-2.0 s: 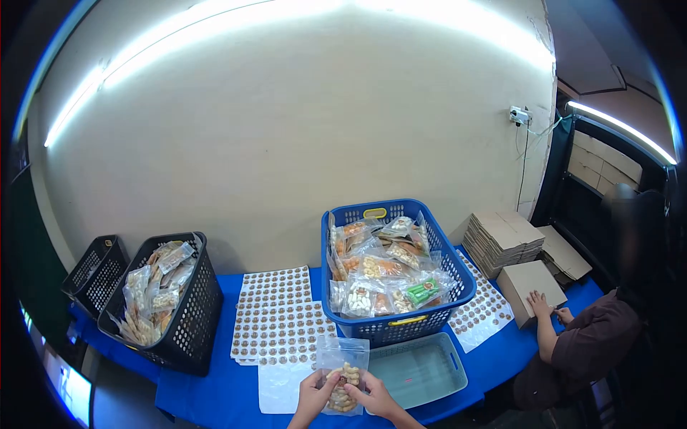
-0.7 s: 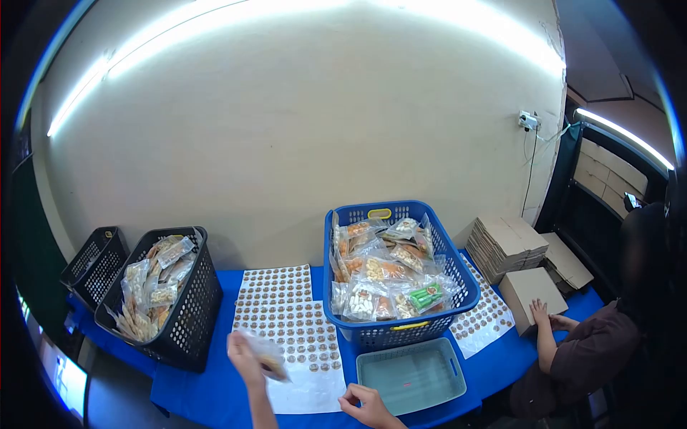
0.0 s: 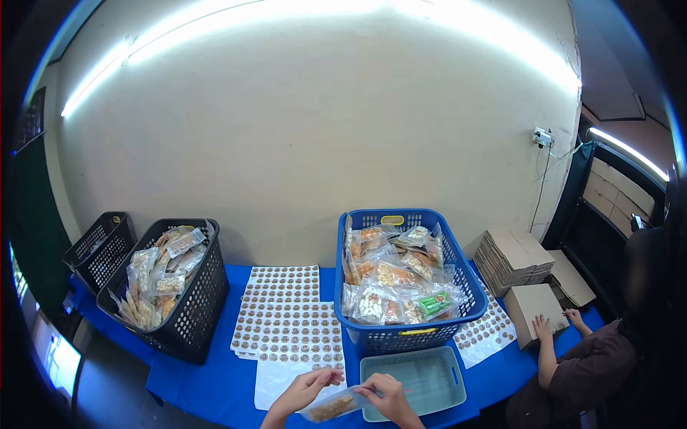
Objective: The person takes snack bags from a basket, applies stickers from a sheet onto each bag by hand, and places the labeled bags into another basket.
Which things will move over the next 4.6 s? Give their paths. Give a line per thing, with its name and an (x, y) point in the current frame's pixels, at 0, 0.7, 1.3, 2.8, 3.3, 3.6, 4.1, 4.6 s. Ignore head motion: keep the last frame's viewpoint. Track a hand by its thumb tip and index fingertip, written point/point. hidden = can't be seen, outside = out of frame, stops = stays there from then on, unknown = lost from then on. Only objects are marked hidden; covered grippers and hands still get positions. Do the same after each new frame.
clear bag of pale yellow nuts: (332, 405) (329, 396) (252, 363) (285, 368) (329, 333) (410, 297) (406, 309) (406, 309)
left hand: (332, 376)/(342, 375) (329, 383)/(330, 378) (231, 329)/(242, 342) (276, 364)/(280, 361) (238, 356)/(246, 352) (219, 366)/(225, 364) (183, 348)/(187, 340) (155, 272)/(157, 267)
right hand: (355, 393)/(363, 391) (335, 390)/(344, 394) (328, 407)/(335, 409) (289, 379)/(292, 382) (319, 347)/(316, 343) (351, 335)/(362, 324) (328, 355)/(326, 360) (299, 395)/(319, 378)

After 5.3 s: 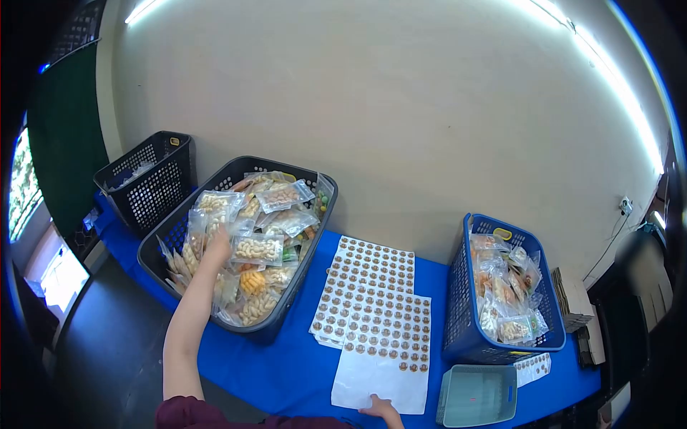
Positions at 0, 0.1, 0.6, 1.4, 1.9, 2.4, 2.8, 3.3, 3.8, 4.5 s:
clear bag of white candies: (217, 223) (218, 223) (367, 350) (391, 360) (345, 352) (336, 345) (336, 348) (325, 353) (324, 356) (360, 358)
left hand: (229, 246)/(222, 224) (229, 244)/(225, 224) (331, 340)/(342, 325) (337, 357)/(365, 345) (344, 356)/(352, 357) (326, 341)/(343, 344) (327, 344)/(344, 346) (317, 348)/(331, 348) (316, 352)/(327, 353) (361, 371)/(361, 355)
right hand: (355, 411)/(373, 397) (356, 411)/(373, 397) (363, 406)/(374, 399) (419, 367)/(409, 363) (370, 379)/(366, 372) (397, 376)/(406, 367) (396, 376)/(407, 363) (397, 377)/(408, 364) (397, 380)/(402, 369) (404, 369)/(403, 361)

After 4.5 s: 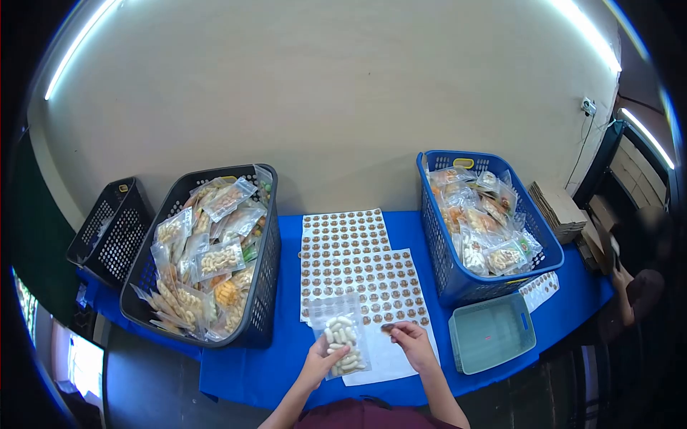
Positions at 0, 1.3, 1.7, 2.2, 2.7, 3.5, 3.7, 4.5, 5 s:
clear bag of white candies: (340, 337) (356, 341) (366, 347) (378, 353) (389, 350) (472, 327) (479, 329) (498, 333) (494, 321)
round brown sticker: (388, 327) (357, 346) (369, 354) (379, 359) (391, 356) (470, 332) (477, 336) (496, 338) (493, 328)
left hand: (347, 349)/(343, 332) (356, 353)/(359, 343) (365, 361)/(366, 346) (378, 369)/(379, 352) (388, 354)/(391, 348) (475, 341)/(471, 329) (481, 343)/(478, 330) (500, 343)/(496, 334) (488, 331)/(483, 319)
right hand: (392, 334)/(389, 326) (366, 345)/(381, 329) (377, 339)/(370, 339) (385, 354)/(385, 351) (399, 354)/(397, 343) (477, 329)/(472, 320) (484, 329)/(478, 324) (506, 335)/(499, 328) (505, 331)/(502, 315)

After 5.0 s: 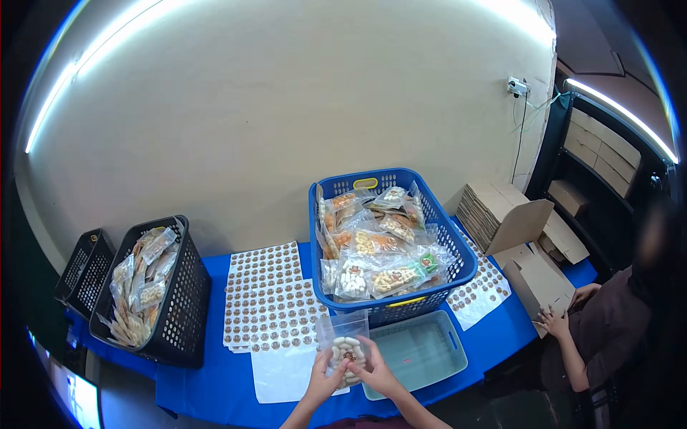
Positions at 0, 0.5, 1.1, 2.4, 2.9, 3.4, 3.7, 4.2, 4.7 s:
clear bag of white candies: (345, 350) (331, 349) (301, 352) (324, 365) (251, 330) (296, 358) (325, 330) (334, 336) (395, 259)
round brown sticker: (348, 356) (323, 353) hidden hidden hidden (299, 351) (324, 329) (331, 334) hidden
left hand: (340, 359)/(335, 346) (318, 332)/(317, 334) (294, 327)/(294, 332) (316, 344)/(318, 344) (217, 311)/(226, 318) (266, 314)/(268, 321) (292, 332)/(318, 326) (328, 350)/(336, 349) (316, 359)/(321, 353)
right hand: (352, 361)/(356, 343) (348, 350)/(360, 321) (322, 355)/(331, 358) (323, 351)/(332, 352) (322, 367)/(329, 368) (335, 360)/(326, 370) (356, 344)/(349, 345) (350, 345)/(348, 350) (363, 326)/(351, 329)

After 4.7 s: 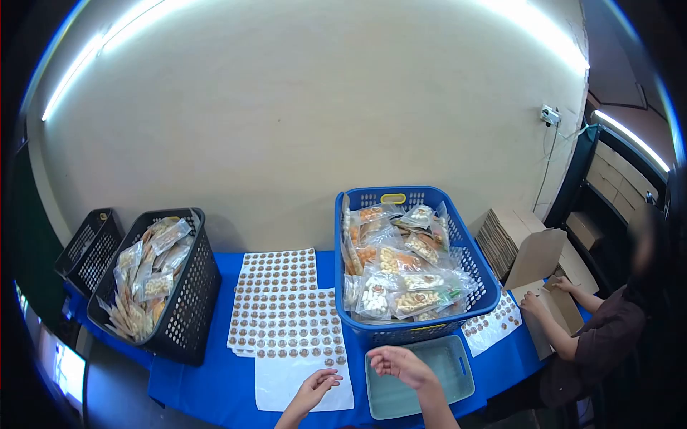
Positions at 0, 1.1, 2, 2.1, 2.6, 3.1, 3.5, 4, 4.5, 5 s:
clear bag of cashews: (137, 319) (137, 319) (137, 299) (137, 299) (225, 352) (204, 341) (210, 352) stops
left hand: (332, 378)/(337, 372) (140, 314)/(142, 312) (125, 296)/(123, 295) (133, 307)/(130, 307) (190, 343)/(192, 333) (198, 349)/(206, 346) (200, 357)/(210, 356) stops
right hand: (387, 350)/(373, 352) (319, 378)/(321, 384) (288, 389)/(288, 389) (271, 387)/(277, 382) (230, 385)/(230, 379) (297, 371)/(308, 363) (323, 374)/(334, 360) stops

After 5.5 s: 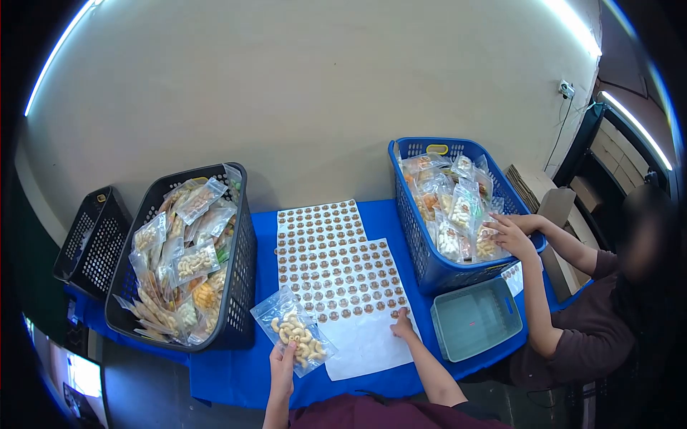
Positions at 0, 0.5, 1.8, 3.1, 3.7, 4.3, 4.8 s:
clear bag of cashews: (293, 332) (295, 333) (299, 335) (328, 333) (348, 340) stops
round brown sticker: (395, 314) (395, 314) (395, 314) (374, 319) (352, 345) (347, 345) (346, 345)
left hand: (293, 342)/(295, 334) (296, 342)/(299, 334) (301, 344)/(303, 336) (327, 347)/(329, 339) (337, 346)/(345, 346) (349, 356)/(346, 342) (348, 355)/(345, 343)
right hand: (389, 327)/(398, 314) (391, 326)/(397, 312) (390, 326)/(399, 313) (382, 319)/(382, 315) (360, 342)/(367, 324) (356, 342)/(362, 325) (361, 333)/(377, 313)

